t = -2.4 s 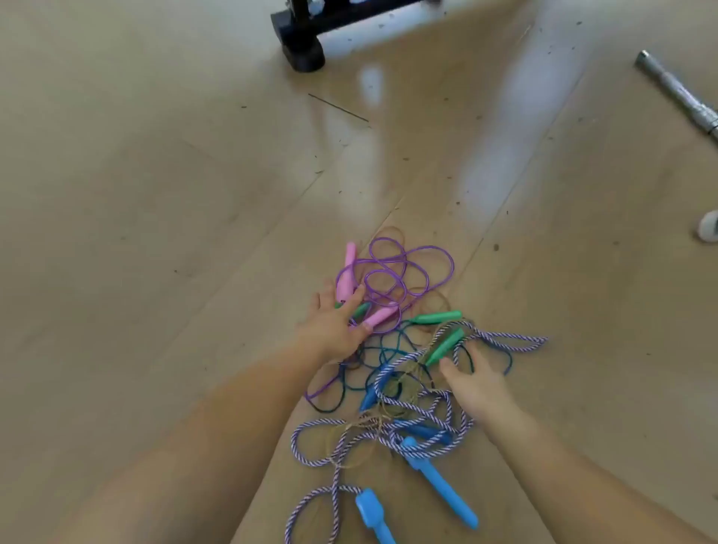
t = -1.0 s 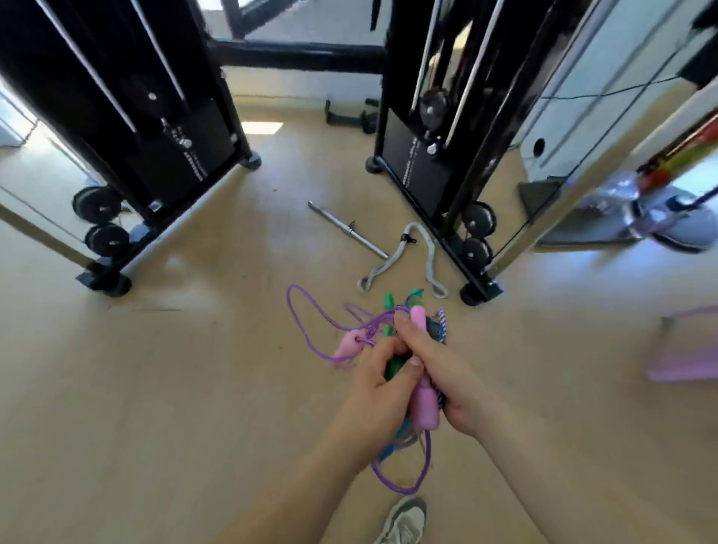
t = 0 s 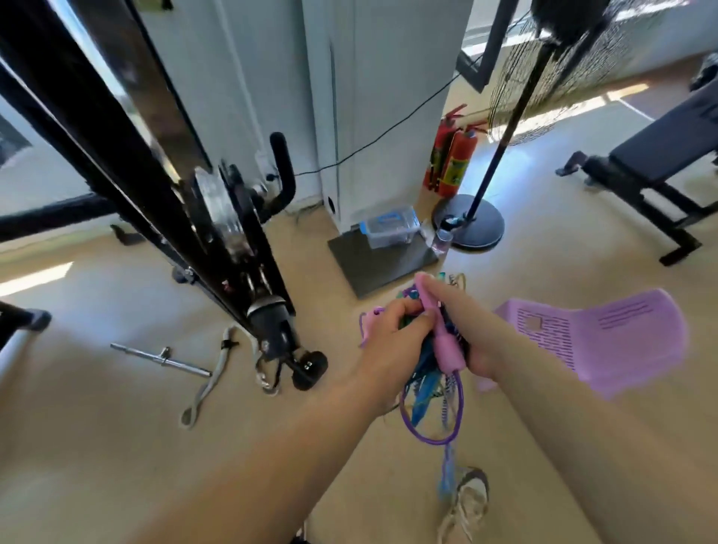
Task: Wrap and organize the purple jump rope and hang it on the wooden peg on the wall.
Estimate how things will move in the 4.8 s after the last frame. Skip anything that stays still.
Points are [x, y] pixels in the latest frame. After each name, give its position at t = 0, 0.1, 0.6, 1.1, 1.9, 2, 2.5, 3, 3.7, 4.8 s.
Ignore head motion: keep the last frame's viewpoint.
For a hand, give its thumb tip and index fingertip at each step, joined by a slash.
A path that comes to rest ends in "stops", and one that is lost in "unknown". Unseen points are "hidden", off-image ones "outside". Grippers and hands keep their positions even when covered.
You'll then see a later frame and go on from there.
purple jump rope with pink handles: [435, 353] [453, 319] [444, 217] [393, 186] [363, 306] [363, 313] [354, 328] [350, 329] [363, 280] [357, 273]
tangled bunch of blue, green and striped jump ropes: [426, 365] [450, 332] [450, 211] [397, 174] [375, 300] [376, 307] [375, 316] [374, 316] [401, 280] [401, 280]
left hand: [433, 318]/[437, 319] [446, 288]/[447, 289] [430, 195]/[429, 196] [382, 172]/[381, 174] [354, 303]/[353, 301] [356, 310]/[355, 309] [378, 332]/[374, 324] [370, 322]/[368, 325] [370, 289]/[362, 289] [347, 284]/[354, 292]
right hand: [418, 278]/[404, 312] [429, 252]/[420, 282] [415, 171]/[409, 199] [363, 161]/[363, 182] [354, 300]/[355, 305] [361, 305]/[358, 308] [378, 314]/[376, 319] [374, 307]/[372, 311] [357, 274]/[349, 273] [355, 245]/[357, 252]

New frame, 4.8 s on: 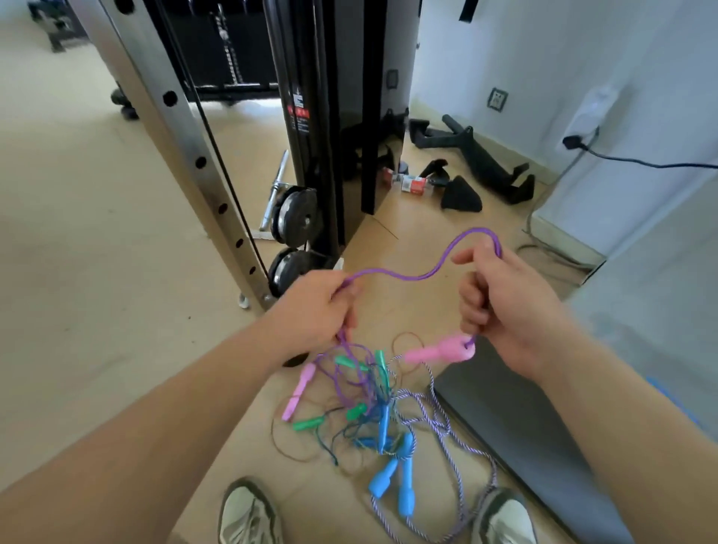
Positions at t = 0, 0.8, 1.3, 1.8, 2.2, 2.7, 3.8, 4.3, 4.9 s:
purple jump rope with pink handles: [398, 297] [416, 309] [397, 326] [410, 316] [413, 309] [394, 309] [447, 373] [412, 356] [439, 349]
left hand: [357, 284]/[351, 314] [373, 271]/[411, 344] [385, 301]/[388, 330] [391, 293]/[369, 315] [360, 260]/[365, 293] [361, 252]/[354, 270] [419, 269]/[432, 287] [366, 235]/[377, 243] [394, 306]/[390, 257]
right hand: [473, 250]/[456, 267] [418, 249]/[406, 268] [455, 298]/[446, 314] [457, 266]/[448, 293] [474, 303]/[464, 311] [413, 273]/[410, 292] [498, 319]/[491, 340] [408, 331]/[408, 386] [431, 280]/[397, 285]

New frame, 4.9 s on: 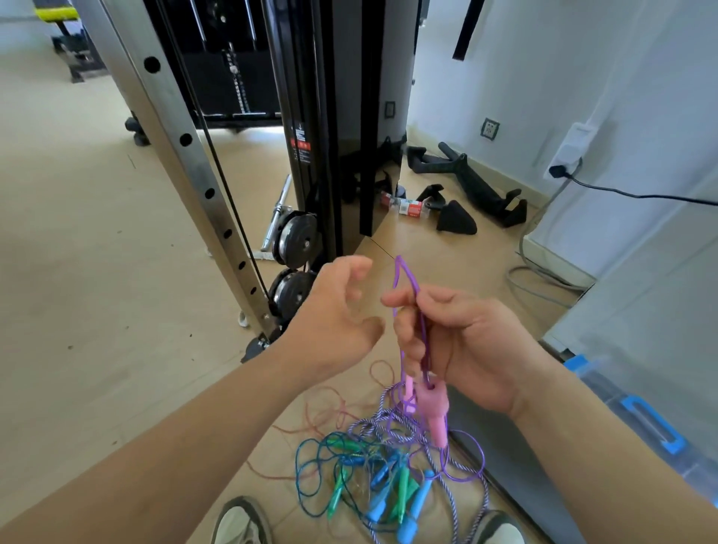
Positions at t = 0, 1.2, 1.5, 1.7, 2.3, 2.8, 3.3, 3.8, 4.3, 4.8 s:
purple jump rope with pink handles: [420, 365] [402, 341] [422, 333] [447, 343] [402, 343] [392, 340] [434, 323] [405, 357] [404, 345] [425, 330]
left hand: [381, 325]/[379, 279] [382, 283]/[382, 289] [384, 317]/[393, 353] [415, 389]/[402, 410] [375, 311]/[376, 346] [385, 316]/[381, 328] [396, 357]/[387, 396] [367, 286]/[377, 300] [366, 290]/[358, 321] [409, 362]/[404, 370]
right hand: [413, 302]/[382, 306] [400, 294]/[381, 331] [445, 260]/[431, 280] [469, 264]/[448, 276] [413, 279]/[402, 301] [417, 295]/[419, 322] [470, 255]/[446, 274] [397, 290]/[388, 351] [390, 292]/[395, 339] [427, 299]/[443, 317]

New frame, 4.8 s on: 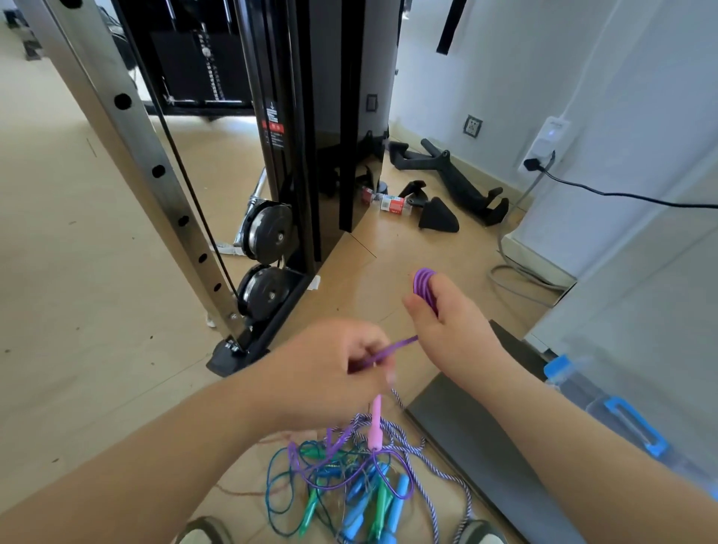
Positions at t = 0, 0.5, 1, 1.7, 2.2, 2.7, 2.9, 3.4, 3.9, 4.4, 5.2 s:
purple jump rope with pink handles: [409, 331] [393, 327] [402, 339] [414, 316] [415, 312] [377, 350] [389, 320] [383, 321] [405, 303] [415, 320] [378, 346]
left hand: [391, 368]/[385, 378] [347, 309]/[351, 366] [362, 286]/[375, 298] [395, 350]/[388, 377] [365, 354]/[358, 397] [346, 285]/[346, 302] [353, 327]/[355, 372] [360, 305]/[366, 329] [360, 339]/[351, 380] [388, 339]/[391, 355] [356, 295]/[373, 337]
right hand: [411, 295]/[429, 316] [405, 254]/[394, 297] [399, 298]/[393, 348] [412, 292]/[425, 318] [430, 265]/[394, 276] [372, 291]/[350, 365] [395, 269]/[369, 300] [387, 285]/[389, 333] [423, 262]/[394, 271] [406, 298]/[411, 328] [396, 266]/[391, 341]

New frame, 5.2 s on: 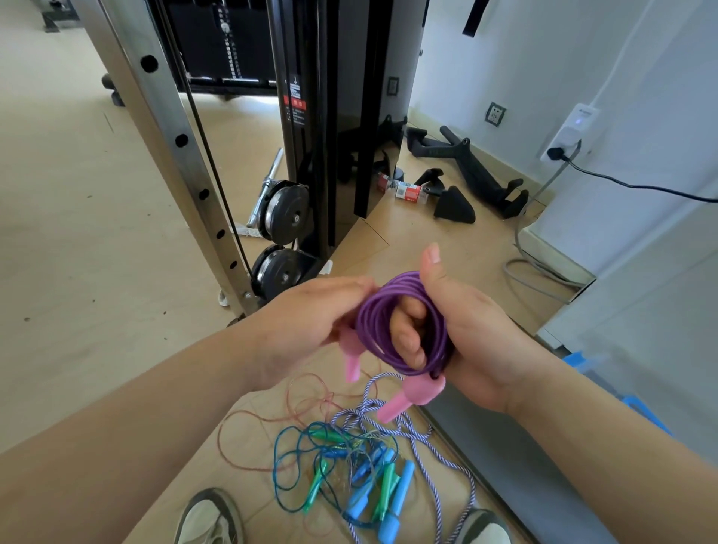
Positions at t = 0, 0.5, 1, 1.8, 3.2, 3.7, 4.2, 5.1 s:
purple jump rope with pink handles: [402, 328] [394, 321] [408, 338] [390, 355] [391, 351] [390, 347] [412, 345] [386, 345]
left hand: [382, 275]/[394, 320] [388, 292]/[384, 311] [410, 317]/[401, 336] [332, 282]/[324, 298] [344, 285]/[363, 298] [420, 394]/[419, 367] [346, 386]/[342, 323] [350, 363]/[402, 312]
right hand: [427, 246]/[417, 323] [406, 268]/[390, 317] [401, 293]/[409, 325] [387, 317]/[410, 341] [384, 311]/[384, 332] [382, 319]/[392, 325] [409, 309]/[422, 329] [376, 331]/[363, 316]

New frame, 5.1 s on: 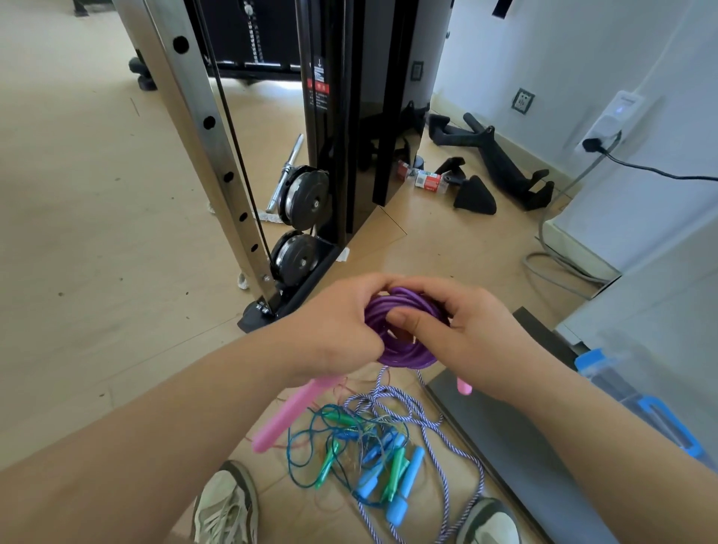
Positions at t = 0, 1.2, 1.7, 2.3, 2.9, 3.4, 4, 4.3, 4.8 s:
purple jump rope with pink handles: [404, 330] [380, 299] [388, 316] [416, 324] [399, 304] [407, 307] [431, 314] [416, 303] [389, 298]
left hand: [367, 346]/[420, 299] [372, 248]/[373, 274] [376, 265]/[371, 311] [405, 277]/[409, 325] [382, 245]/[417, 276] [393, 251]/[411, 282] [435, 333]/[435, 308] [406, 292]/[412, 287] [375, 276]/[385, 279]
right hand: [394, 316]/[382, 300] [428, 367]/[411, 356] [444, 281]/[429, 292] [456, 268]/[457, 257] [416, 268]/[388, 274] [404, 289]/[401, 275] [431, 314]/[419, 293] [417, 320]/[420, 283] [427, 319]/[409, 317]

